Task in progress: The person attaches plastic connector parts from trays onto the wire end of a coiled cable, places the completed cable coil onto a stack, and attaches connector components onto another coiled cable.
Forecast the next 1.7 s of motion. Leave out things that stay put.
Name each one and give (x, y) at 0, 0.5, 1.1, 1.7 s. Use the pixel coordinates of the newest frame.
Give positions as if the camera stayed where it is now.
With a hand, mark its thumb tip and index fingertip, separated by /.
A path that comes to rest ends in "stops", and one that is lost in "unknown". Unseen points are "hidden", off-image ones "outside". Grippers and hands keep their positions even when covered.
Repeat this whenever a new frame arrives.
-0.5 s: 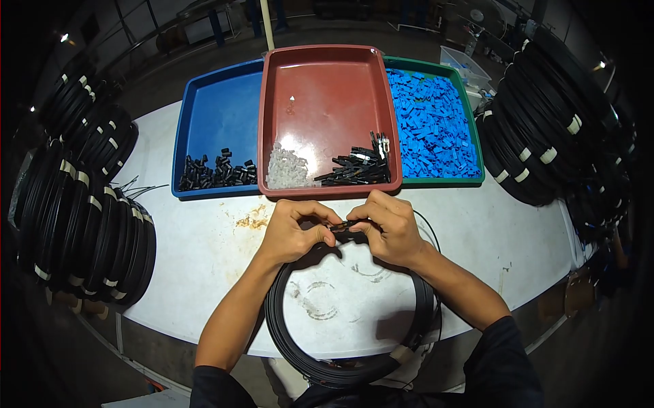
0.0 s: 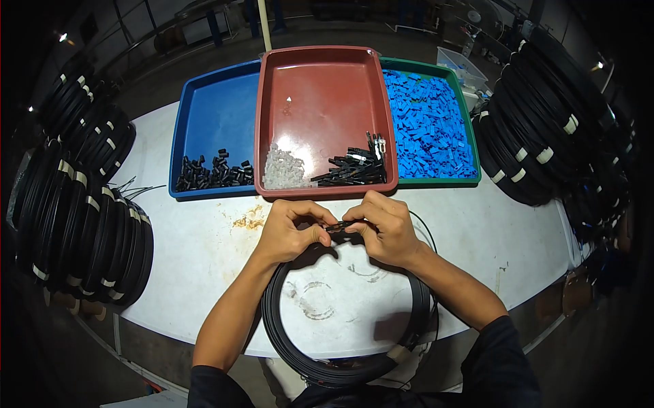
coiled black cable: (346, 306) (346, 306) (353, 306) (359, 301)
left hand: (326, 232)/(333, 223) (328, 235)/(331, 223) (323, 226)/(322, 220) (390, 184)/(384, 173)

